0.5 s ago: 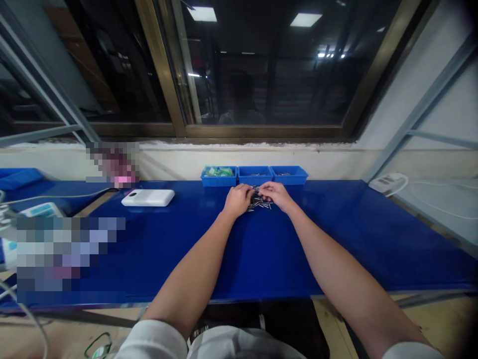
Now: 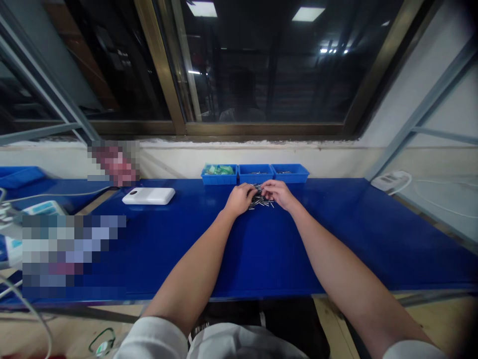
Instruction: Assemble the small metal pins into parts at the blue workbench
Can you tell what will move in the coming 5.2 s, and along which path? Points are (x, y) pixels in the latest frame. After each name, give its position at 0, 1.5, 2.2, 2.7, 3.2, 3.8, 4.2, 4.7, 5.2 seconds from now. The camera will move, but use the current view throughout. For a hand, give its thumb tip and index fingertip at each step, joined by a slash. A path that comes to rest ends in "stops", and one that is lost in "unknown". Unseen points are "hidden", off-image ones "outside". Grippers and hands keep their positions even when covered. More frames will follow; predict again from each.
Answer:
left hand: (256, 191)/(257, 192) (263, 202)/(255, 191) (261, 192)/(258, 186) (257, 189)/(257, 190) (246, 184)/(246, 185) (253, 192)/(234, 191) (259, 188)/(256, 184) (256, 190)/(257, 191) (248, 184)/(249, 184)
right hand: (264, 188)/(262, 188) (263, 196)/(261, 200) (261, 186)/(259, 188) (260, 183)/(260, 187) (276, 168)/(265, 180) (278, 196)/(285, 193) (273, 194)/(270, 191) (260, 187)/(261, 187) (268, 178)/(267, 187)

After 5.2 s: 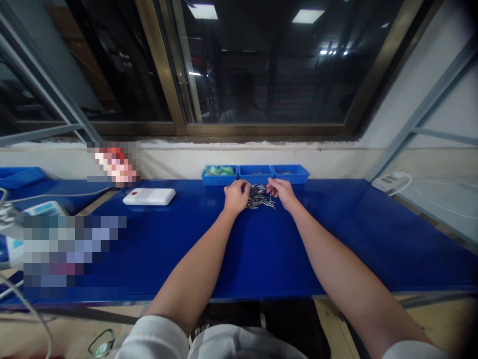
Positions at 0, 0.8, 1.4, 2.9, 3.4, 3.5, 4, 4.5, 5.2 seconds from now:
left hand: (248, 185)/(250, 185) (239, 186)/(239, 179) (255, 193)/(248, 191) (256, 189)/(257, 190) (245, 186)/(246, 185) (244, 187)/(246, 185) (260, 198)/(252, 190) (262, 201)/(254, 192) (255, 190)/(256, 193)
right hand: (269, 179)/(267, 188) (298, 170)/(285, 169) (269, 195)/(272, 198) (266, 181)/(264, 189) (272, 171)/(265, 172) (274, 172)/(267, 170) (263, 193)/(266, 187) (263, 194)/(262, 195) (262, 185)/(262, 194)

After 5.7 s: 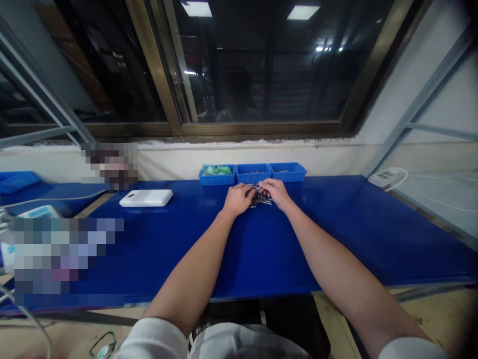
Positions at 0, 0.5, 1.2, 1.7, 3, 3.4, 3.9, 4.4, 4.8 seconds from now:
small metal pin: (257, 186) (269, 186) hidden hidden hidden hidden hidden hidden hidden
left hand: (254, 190)/(255, 190) (248, 189)/(248, 185) (261, 200)/(252, 188) (261, 202)/(252, 188) (247, 185)/(247, 190) (246, 186)/(247, 189) (246, 187)/(247, 189) (248, 188)/(247, 191) (256, 193)/(258, 192)
right hand: (259, 182)/(260, 188) (281, 166)/(275, 182) (269, 189)/(266, 187) (264, 192)/(263, 194) (270, 172)/(267, 188) (290, 165)/(278, 169) (297, 166)/(283, 174) (285, 190)/(284, 190) (255, 189)/(257, 189)

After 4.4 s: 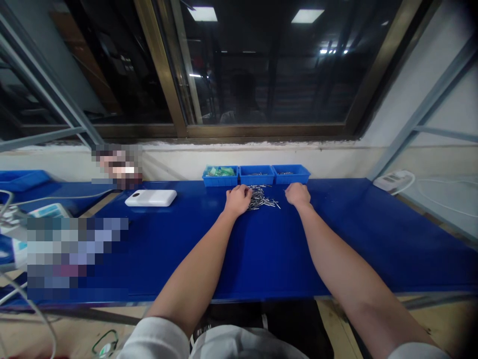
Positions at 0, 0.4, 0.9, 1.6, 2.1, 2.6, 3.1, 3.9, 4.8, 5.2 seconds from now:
left hand: (251, 190)/(250, 193) (259, 194)/(261, 193) (251, 186)/(251, 185) (250, 190)/(248, 188) (251, 190)/(249, 189) (259, 194)/(261, 196) (251, 191)/(253, 196) (257, 193)/(250, 186) (261, 199)/(255, 189) (258, 192)/(260, 193)
right hand: (288, 192)/(287, 192) (258, 191)/(260, 191) (266, 179)/(267, 191) (270, 203)/(275, 202) (271, 197)/(266, 195) (261, 185)/(267, 185) (261, 190)/(262, 191) (276, 179)/(277, 178) (262, 194)/(263, 195) (259, 189)/(260, 194)

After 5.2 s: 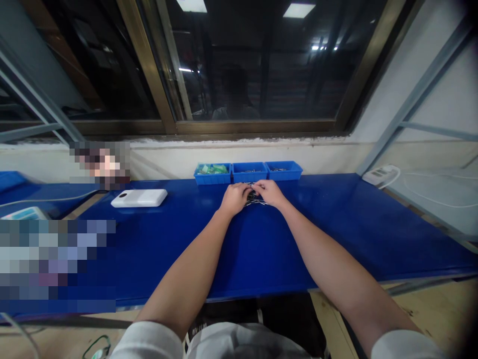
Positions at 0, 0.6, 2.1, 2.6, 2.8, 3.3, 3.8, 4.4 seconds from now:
left hand: (251, 189)/(253, 190) (248, 187)/(250, 188) (256, 197)/(248, 186) (249, 188)/(251, 186) (247, 187)/(249, 188) (245, 184)/(246, 184) (239, 182)/(239, 184) (254, 195)/(247, 185)
right hand: (252, 186)/(253, 191) (261, 175)/(256, 188) (256, 192)/(256, 194) (254, 186)/(255, 192) (254, 184)/(255, 192) (258, 178)/(258, 186) (273, 166)/(261, 166) (264, 183)/(259, 183)

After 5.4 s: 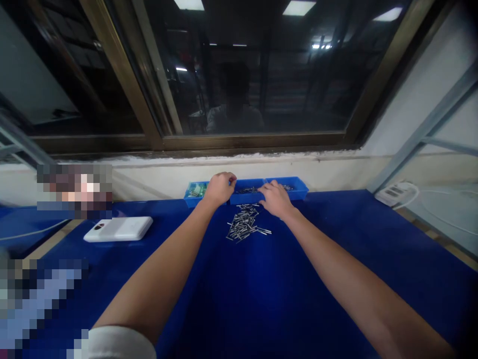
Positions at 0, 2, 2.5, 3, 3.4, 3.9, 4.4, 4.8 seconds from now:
right hand: (261, 200)/(257, 192) (263, 199)/(264, 203) (264, 197)/(262, 198) (264, 198)/(263, 201) (265, 198)/(264, 202) (264, 197)/(262, 198) (268, 196)/(262, 187) (273, 209)/(272, 205)

